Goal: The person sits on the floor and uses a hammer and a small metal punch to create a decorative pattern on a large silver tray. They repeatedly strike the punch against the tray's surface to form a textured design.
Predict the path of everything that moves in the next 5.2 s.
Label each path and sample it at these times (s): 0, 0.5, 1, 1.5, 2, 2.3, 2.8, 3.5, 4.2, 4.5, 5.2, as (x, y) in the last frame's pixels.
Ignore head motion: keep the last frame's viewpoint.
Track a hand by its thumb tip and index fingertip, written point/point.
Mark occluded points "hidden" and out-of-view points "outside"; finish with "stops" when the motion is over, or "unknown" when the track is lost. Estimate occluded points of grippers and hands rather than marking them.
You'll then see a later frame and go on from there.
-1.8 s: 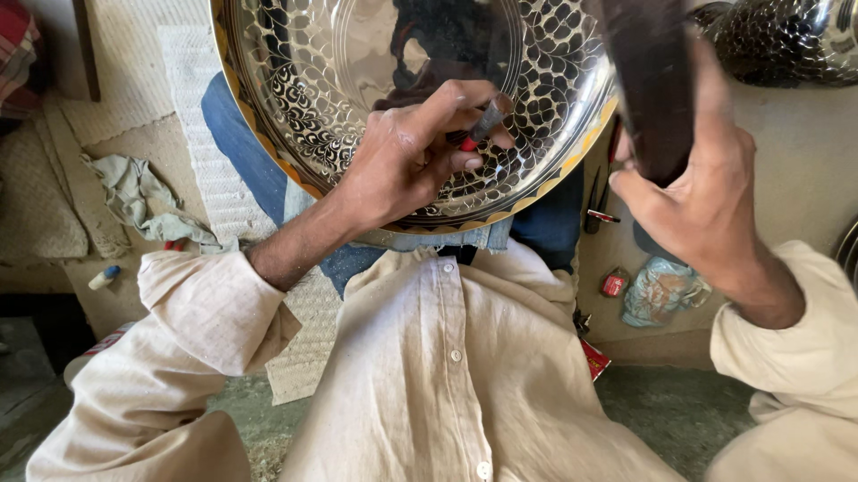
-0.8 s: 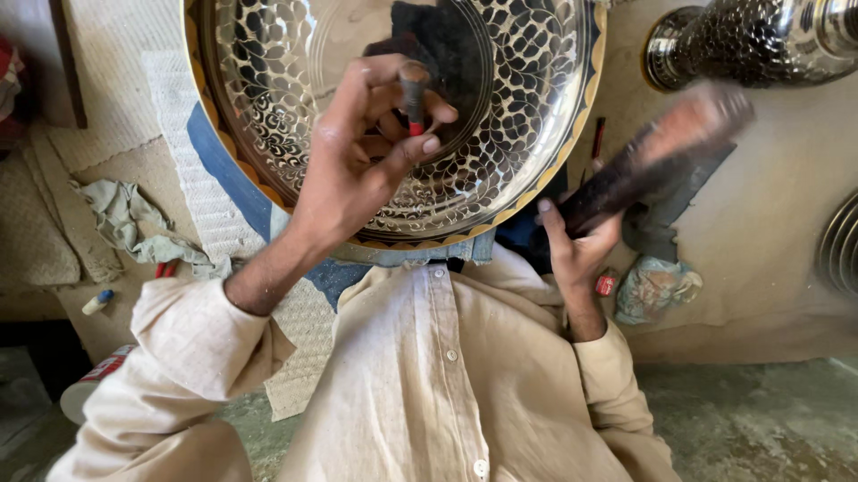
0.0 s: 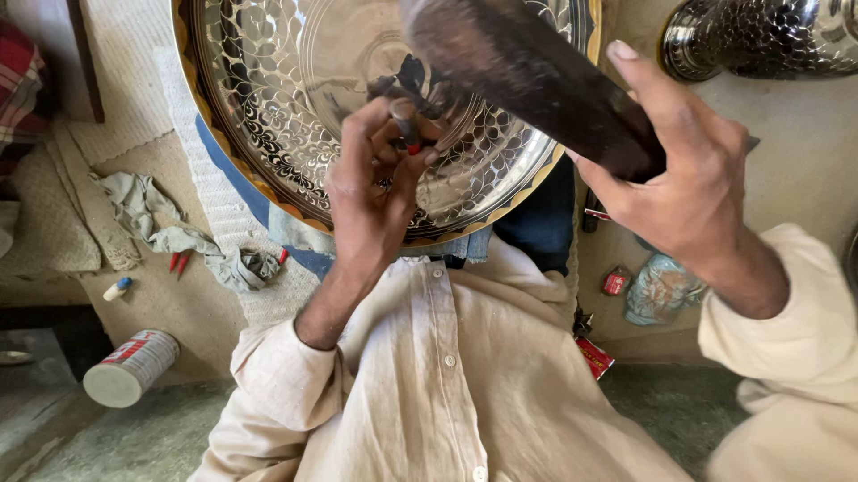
small metal punch with red band: (408, 129) (411, 128) (416, 125) (415, 132) (417, 127) (416, 133) (399, 130) (411, 114) (470, 164) (472, 165) (464, 170)
dark wooden mallet stick: (543, 83) (614, 40) (494, 49) (490, 72) (524, 37) (486, 70) (547, 33) (645, 129) (747, 243) (594, 162) (553, 151)
left hand: (425, 153)/(403, 105) (425, 151)/(406, 105) (429, 147)/(410, 108) (428, 149)/(411, 116) (425, 149)/(417, 106) (423, 152)/(419, 111) (416, 147)/(400, 105) (430, 139)/(407, 80) (462, 188)/(491, 144) stops
right hand: (575, 142)/(624, 59) (596, 105)/(598, 27) (598, 83)/(516, 46) (612, 91)/(519, 45) (625, 97)/(517, 40) (624, 98)/(516, 38) (599, 87)/outside (575, 186)/(640, 133) (638, 227)/(798, 231) (601, 218)/(633, 172) (618, 208)/(612, 145)

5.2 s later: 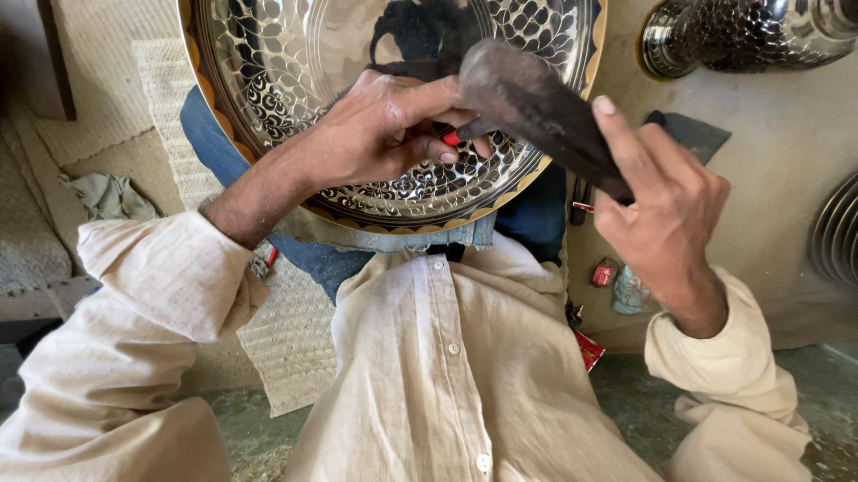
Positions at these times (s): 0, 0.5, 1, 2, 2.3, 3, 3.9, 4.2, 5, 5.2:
small metal punch with red band: (468, 131) (470, 131) (467, 131) (456, 90) (476, 150) (477, 196) stops
dark wooden mallet stick: (552, 120) (607, 88) (562, 117) (604, 118) (637, 157) (689, 205) (644, 182) (615, 180) (578, 192) (580, 189)
left hand: (459, 153)/(494, 99) (455, 153)/(488, 99) (453, 149)/(489, 101) (457, 129)/(476, 74) (462, 189)/(495, 119) (461, 220)/(516, 172) (458, 219)/(513, 172) (458, 217)/(514, 173) (449, 185)/(517, 174) (455, 178)/(518, 170)
right hand: (616, 179)/(614, 106) (609, 175)/(656, 84) (627, 168)/(623, 93) (580, 189)/(634, 121) (540, 201)/(593, 155) (598, 258)/(700, 227) (596, 250)/(646, 176) (609, 243)/(629, 182) (634, 238)/(626, 173) (625, 232)/(629, 172)

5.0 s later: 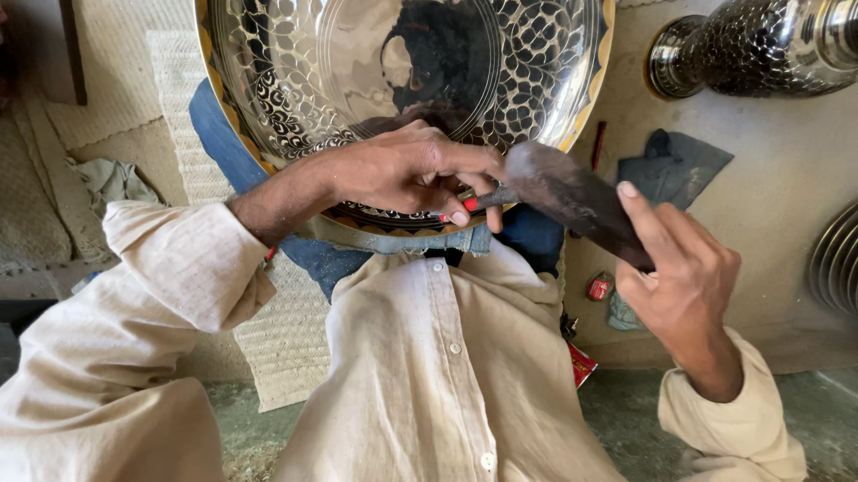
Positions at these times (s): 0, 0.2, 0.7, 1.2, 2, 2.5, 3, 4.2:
small metal punch with red band: (489, 199) (490, 199) (487, 152) (488, 163) (490, 164) (489, 171) (491, 171) (474, 138)
dark wooden mallet stick: (583, 204) (585, 201) (599, 177) (649, 128) (629, 114) (573, 151) (646, 110) (634, 180)
left hand: (460, 189)/(527, 183) (466, 183)/(528, 179) (479, 193)/(507, 123) (479, 195)/(513, 134) (476, 196)/(512, 138) (475, 198)/(512, 142) (471, 194)/(512, 142) (472, 172)/(488, 111)
right hand: (635, 252)/(632, 187) (626, 246)/(634, 187) (606, 230)/(643, 167) (615, 202)/(662, 144) (613, 200)/(648, 122) (624, 197)/(626, 120) (618, 206)/(670, 102) (546, 196)/(584, 179)

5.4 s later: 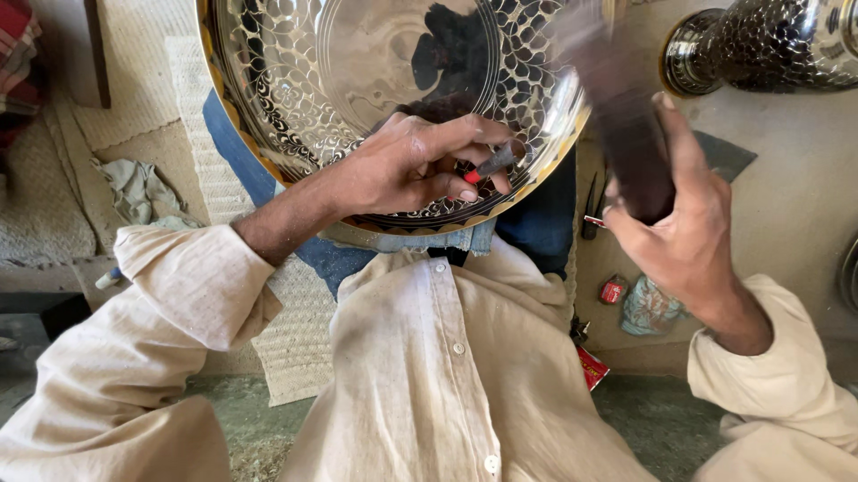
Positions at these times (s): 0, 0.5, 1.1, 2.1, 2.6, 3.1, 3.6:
small metal punch with red band: (489, 166) (491, 168) (492, 169) (484, 148) (470, 123) (484, 149) (491, 159)
dark wooden mallet stick: (621, 118) (610, 128) (631, 116) (734, 97) (621, 116) (717, 120) (633, 121)
left hand: (478, 200)/(510, 132) (479, 200)/(511, 137) (477, 197)/(513, 139) (475, 178)/(494, 111) (481, 163)/(491, 104) (478, 186)/(499, 122) (481, 190)/(507, 128)
right hand: (612, 198)/(664, 95) (618, 190)/(641, 115) (629, 187)/(649, 124) (640, 180)/(720, 85) (600, 197)/(651, 125) (607, 196)/(705, 142) (617, 201)/(659, 125)

